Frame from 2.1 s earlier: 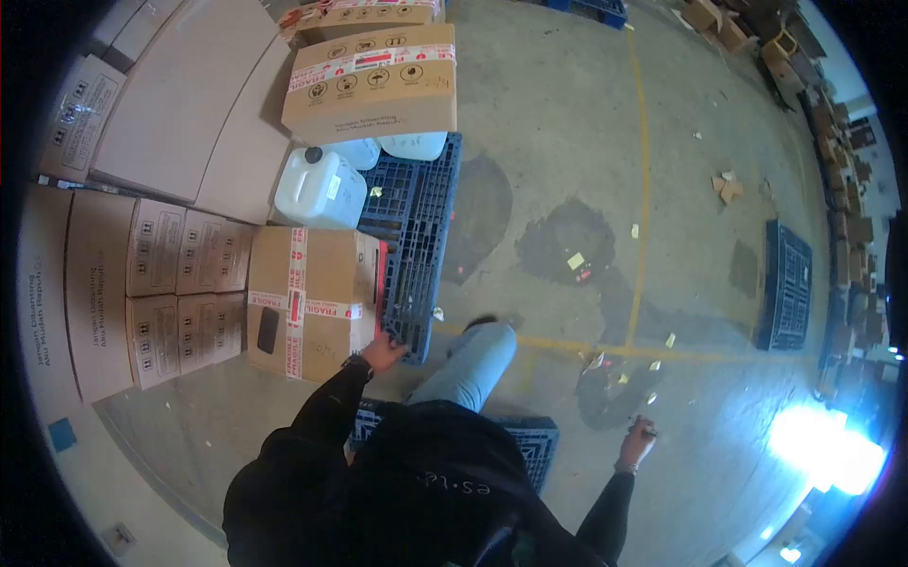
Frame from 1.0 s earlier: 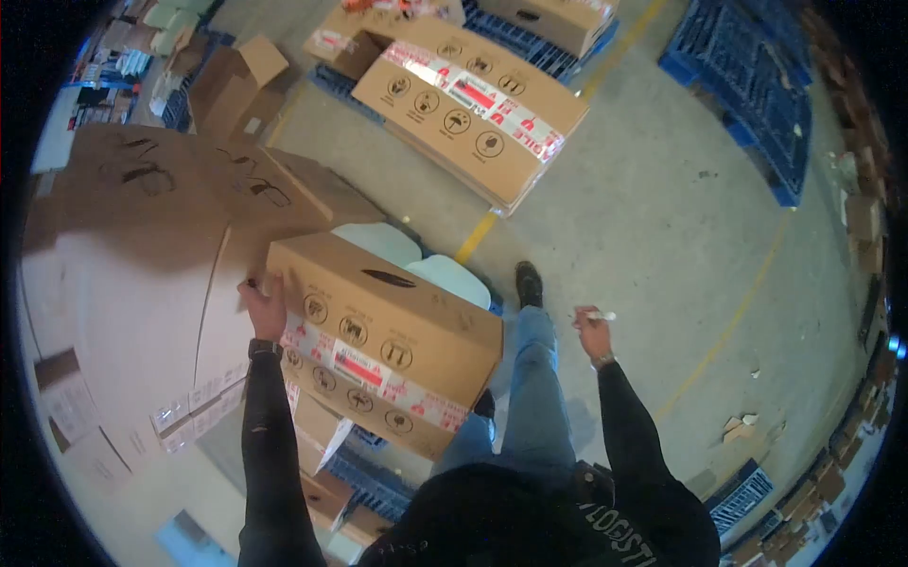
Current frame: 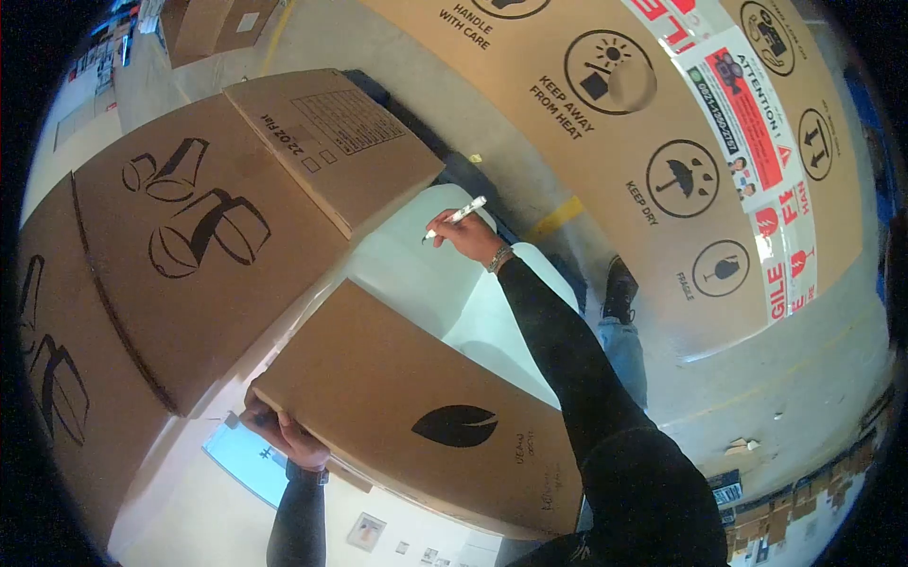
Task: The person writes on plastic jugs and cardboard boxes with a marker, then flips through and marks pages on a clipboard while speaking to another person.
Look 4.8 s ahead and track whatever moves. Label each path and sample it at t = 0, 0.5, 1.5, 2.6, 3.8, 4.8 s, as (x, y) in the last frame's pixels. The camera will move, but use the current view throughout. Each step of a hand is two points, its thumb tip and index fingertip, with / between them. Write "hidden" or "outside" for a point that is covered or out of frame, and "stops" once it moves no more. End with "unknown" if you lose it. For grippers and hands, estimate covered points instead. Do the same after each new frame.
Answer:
white marker pen: (457, 217) (463, 209) (473, 203) (566, 299) (581, 290) (732, 390)
left hand: (279, 413)/(268, 403) (281, 413)/(272, 406) (281, 414)/(271, 409) (270, 408)/(266, 397) (264, 410)/(260, 399) (282, 398)/(259, 386)
right hand: (436, 225)/(433, 231) (440, 217)/(439, 225) (452, 212)/(454, 222) (548, 304)/(542, 311) (560, 298)/(557, 307) (717, 382)/(710, 382)

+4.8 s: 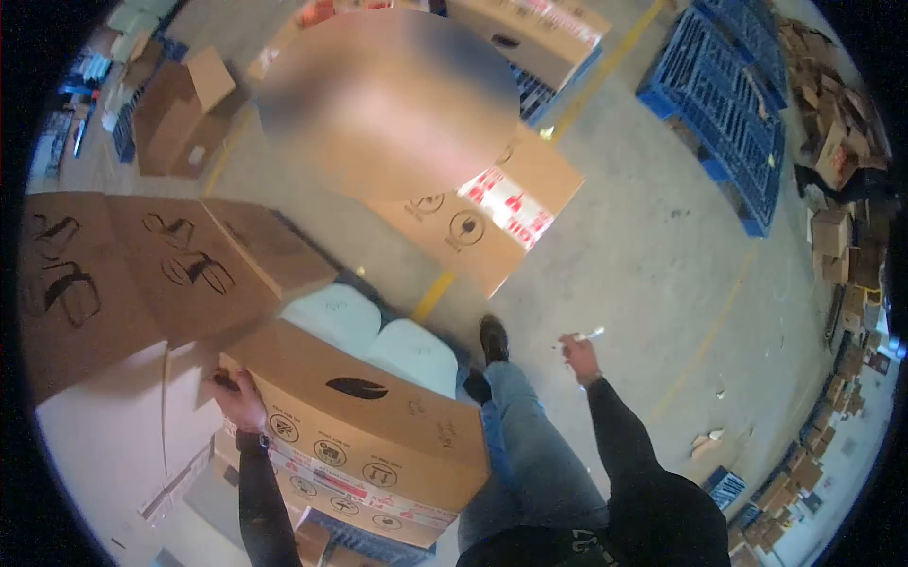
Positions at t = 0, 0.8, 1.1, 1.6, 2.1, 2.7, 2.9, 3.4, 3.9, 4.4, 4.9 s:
white marker pen: (582, 337) (600, 158) (565, 141) (522, 100) (516, 111) (516, 113) (513, 115) (528, 123) (509, 157) (508, 163) (506, 171)
small black marker cap: (224, 380) (396, 67) (411, 68) stops
left hand: (237, 371)/(221, 366) (423, 63)/(385, 61) (432, 63)/(394, 60) stops
right hand: (564, 337)/(560, 342) (591, 155)/(581, 157) (553, 139)/(546, 141) (511, 97)/(504, 102) (504, 112)/(502, 115) (503, 114)/(500, 117) (502, 116)/(500, 120) (515, 121)/(513, 125) (498, 153)/(495, 163) (500, 160)/(497, 170) (497, 168)/(495, 180)

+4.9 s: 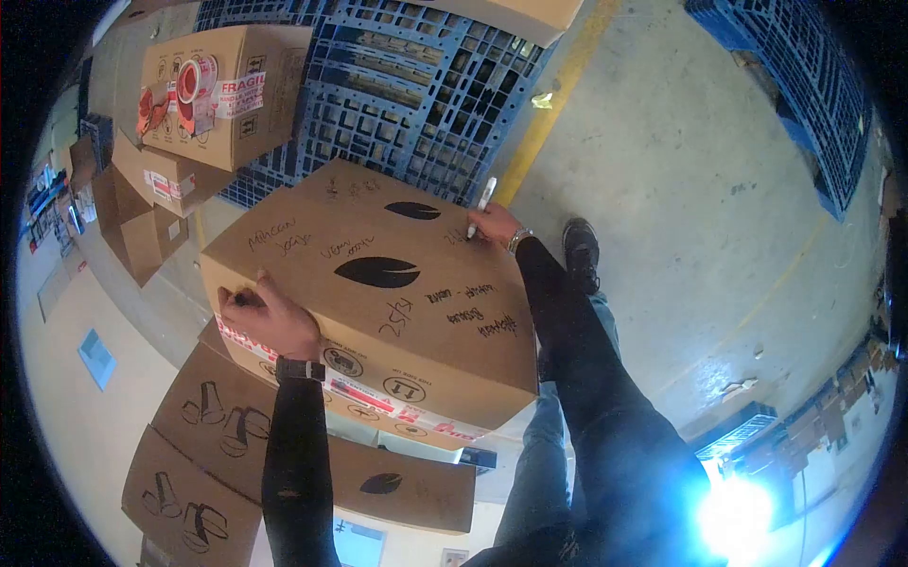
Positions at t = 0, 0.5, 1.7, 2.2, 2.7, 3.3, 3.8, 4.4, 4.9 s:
white marker pen: (481, 207) (489, 205) outside outside outside outside (816, 110) hidden hidden
left hand: (262, 271)/(225, 287) (260, 273)/(226, 287) (263, 275)/(221, 288) (261, 273)/(236, 287) (263, 275)/(226, 289) (263, 278)/(231, 289) (264, 288)/(239, 297) (247, 245)/(242, 261) unknown
right hand: (465, 214)/(469, 221) (475, 207)/(477, 223) outside outside outside outside (789, 95)/(777, 102) unknown

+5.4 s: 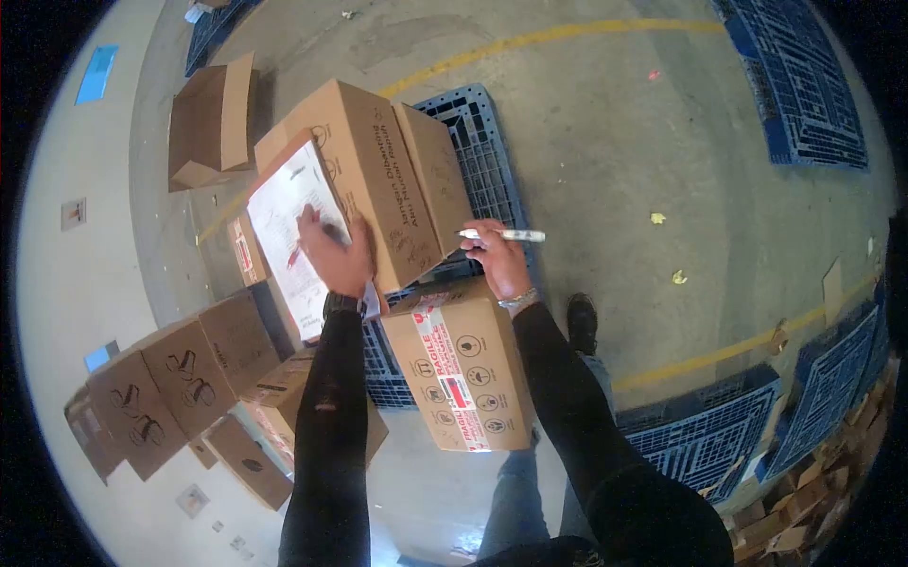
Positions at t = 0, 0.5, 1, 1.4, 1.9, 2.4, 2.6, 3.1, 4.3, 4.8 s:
white marker pen: (502, 234) (415, 115) (399, 107) (405, 108) (407, 106) (412, 107) (413, 108) (479, 212) (484, 216) (486, 218)
left hand: (357, 219)/(310, 208) (355, 217)/(328, 214) (357, 218)/(336, 225) (357, 219)/(336, 226) (357, 219)/(335, 225) (357, 221)/(335, 225) (357, 222)/(335, 226) (357, 219)/(335, 220) (353, 216)/(337, 225) (356, 216)/(339, 227)
right hand: (482, 226)/(469, 226) (392, 112)/(379, 117) (375, 106)/(365, 115) (378, 109)/(371, 116) (384, 103)/(375, 112) (389, 108)/(380, 116) (391, 106)/(382, 113) (463, 207)/(457, 212) (470, 212)/(467, 215) (472, 214)/(469, 218)

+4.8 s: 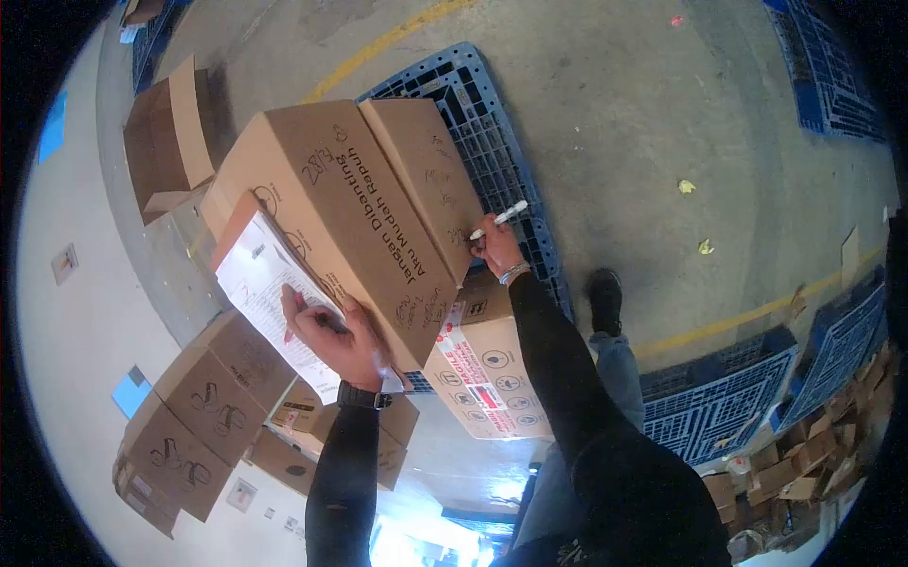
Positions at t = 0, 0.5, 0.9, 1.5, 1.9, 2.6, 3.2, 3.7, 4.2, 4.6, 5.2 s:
white marker pen: (499, 220) (761, 210) hidden hidden hidden (212, 219) (242, 216) (240, 216) (236, 220) (233, 218) (206, 263)
left hand: (344, 299)/(327, 310) (337, 323)/(310, 326) (342, 355)/(308, 333) (211, 303)/(231, 324) (223, 76)/(279, 89) (216, 81)/(242, 57) (222, 69)/(242, 47) (223, 70)/(245, 46) (226, 67)/(247, 44) (224, 70)/(246, 46) (220, 72)/(241, 52)
right hand: (482, 217)/(478, 221) (723, 234)/(721, 221) (818, 46)/(813, 47) unknown

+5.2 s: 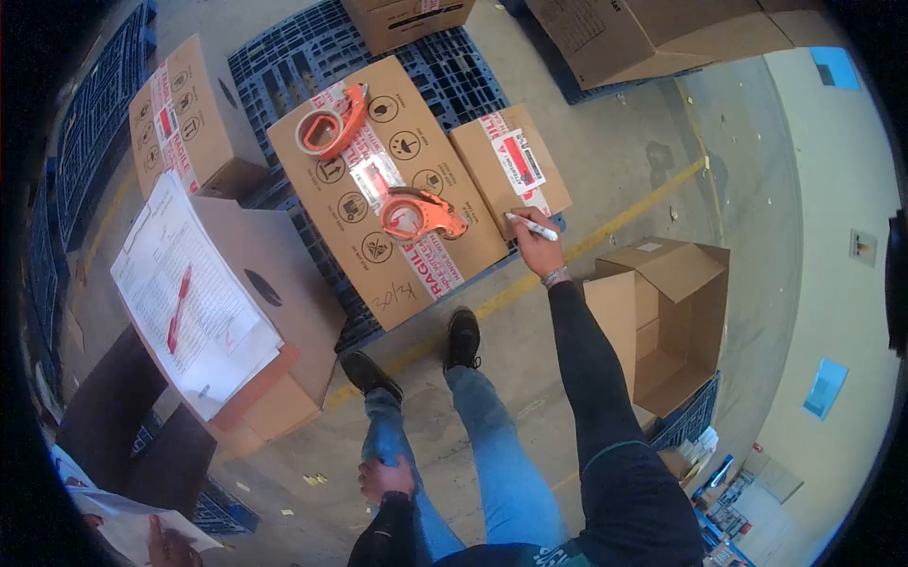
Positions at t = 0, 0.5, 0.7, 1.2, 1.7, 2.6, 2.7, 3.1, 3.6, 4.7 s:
white marker pen: (532, 225) (538, 220) (539, 213) (552, 212) (558, 213) (586, 564) outside hidden hidden hidden
left hand: (398, 459)/(370, 466) (401, 458)/(373, 465) (401, 456)/(372, 462) (400, 456)/(372, 463) (401, 457)/(371, 462) outside outside outside outside unknown
right hand: (516, 219)/(515, 214) (522, 213)/(522, 213) (524, 209)/(525, 211) (533, 209)/(533, 209) (542, 205)/(542, 212) outside/(539, 562) outside unknown

